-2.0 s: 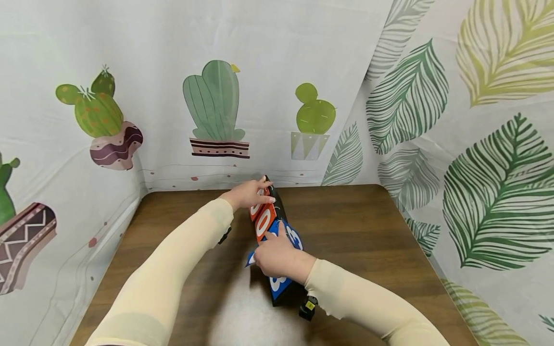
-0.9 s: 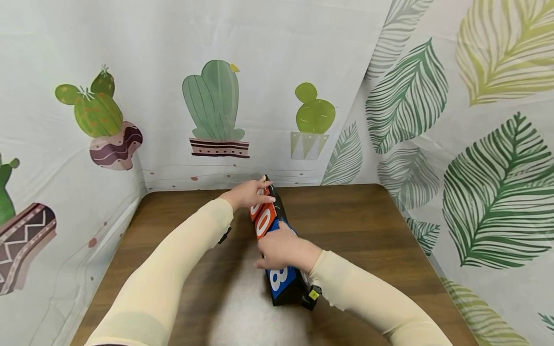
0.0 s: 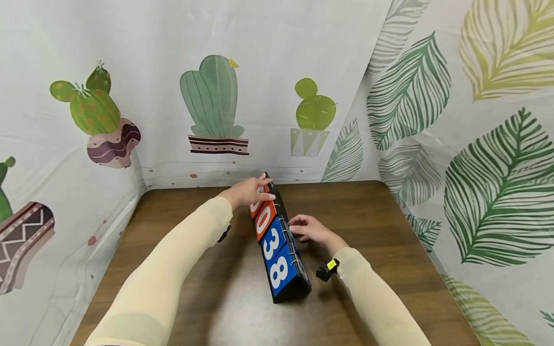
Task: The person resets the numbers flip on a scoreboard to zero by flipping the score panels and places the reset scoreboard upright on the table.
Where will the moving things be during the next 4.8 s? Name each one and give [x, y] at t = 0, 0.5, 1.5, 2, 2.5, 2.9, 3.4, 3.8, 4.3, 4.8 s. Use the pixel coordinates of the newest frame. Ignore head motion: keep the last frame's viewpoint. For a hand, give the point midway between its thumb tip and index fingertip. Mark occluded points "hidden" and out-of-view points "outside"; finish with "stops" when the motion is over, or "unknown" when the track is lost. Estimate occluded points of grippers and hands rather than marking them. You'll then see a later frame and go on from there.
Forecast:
blue number card (3/2): [292, 241] [294, 241] [298, 242] [304, 234] [304, 217] [299, 210] [279, 207] [260, 221] [253, 236] [255, 242]
right hand: [283, 224] [285, 232] [293, 237] [303, 227] [314, 209] [298, 203] [272, 209] [253, 221] [242, 239] [246, 248]

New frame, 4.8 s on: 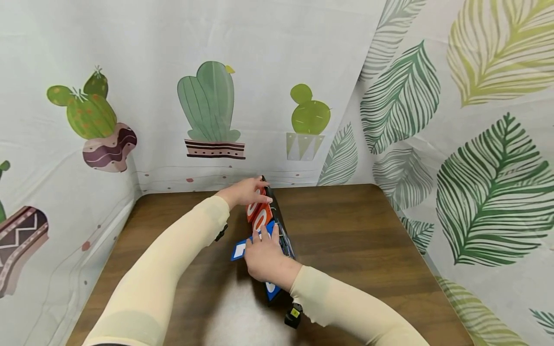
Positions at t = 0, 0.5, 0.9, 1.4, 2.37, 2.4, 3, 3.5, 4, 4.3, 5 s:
blue number card (3/2): [252, 245] [256, 247] [267, 239] [268, 239] [268, 245] stops
blue number card (2/1): hidden hidden hidden hidden [287, 244] [287, 244] [287, 243] [289, 244] [292, 244] [294, 243] [301, 230]
right hand: [242, 251] [243, 257] [251, 259] [245, 259] [283, 230] [282, 231] [280, 234] [281, 236] [289, 240] [291, 237] [309, 220]

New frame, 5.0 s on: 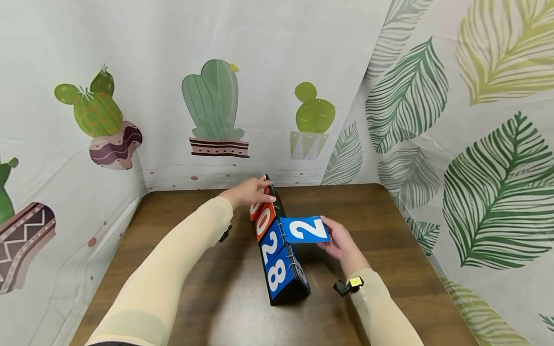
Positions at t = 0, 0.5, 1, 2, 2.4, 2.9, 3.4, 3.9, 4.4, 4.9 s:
blue number card (2/1): [305, 230] [302, 217] [290, 209] [253, 236] [257, 244] [264, 246] [270, 242] stops
right hand: [312, 219] [313, 205] [283, 206] [242, 239] [246, 252] [257, 257] [261, 253] [263, 252] [264, 230] [281, 224]

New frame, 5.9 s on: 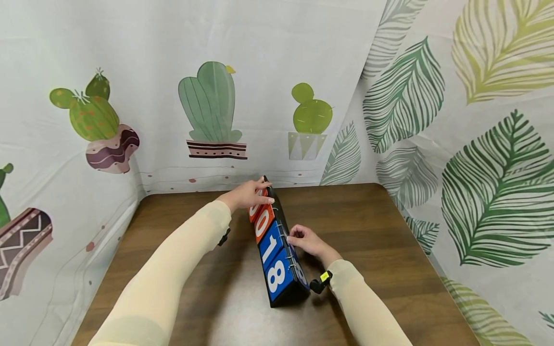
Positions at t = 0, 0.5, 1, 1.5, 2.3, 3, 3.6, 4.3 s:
blue number card (1/0): [289, 244] [294, 241] [298, 239] [302, 226] [292, 212] [267, 218] [251, 229] [253, 242]
right hand: [283, 237] [284, 236] [293, 230] [313, 211] [300, 191] [258, 218] [244, 233] [244, 247]

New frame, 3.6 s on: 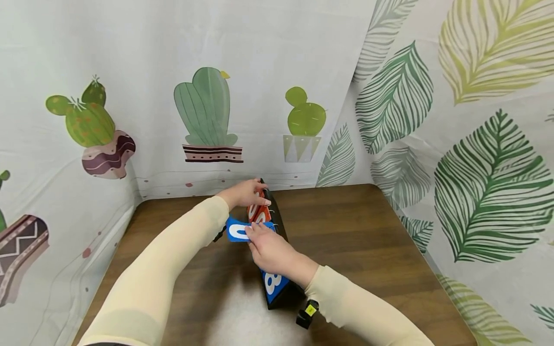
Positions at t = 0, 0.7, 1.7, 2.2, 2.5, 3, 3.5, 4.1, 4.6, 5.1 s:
blue number card (1/0): [248, 231] [249, 244] [266, 242] [266, 248] stops
right hand: [241, 235] [241, 249] [248, 264] [271, 231] [288, 249] [287, 262] [290, 264] [302, 262] [299, 261] [303, 264]

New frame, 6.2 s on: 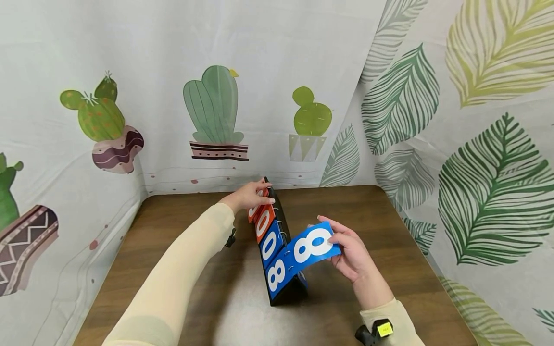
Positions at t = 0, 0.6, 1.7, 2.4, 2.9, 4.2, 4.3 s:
blue number card (8/7): [310, 246] [263, 249] [266, 277] [259, 275] [255, 268] [263, 279] [252, 273]
right hand: [314, 226] [260, 250] [255, 283] [252, 279] [266, 257] [265, 261] [261, 260]

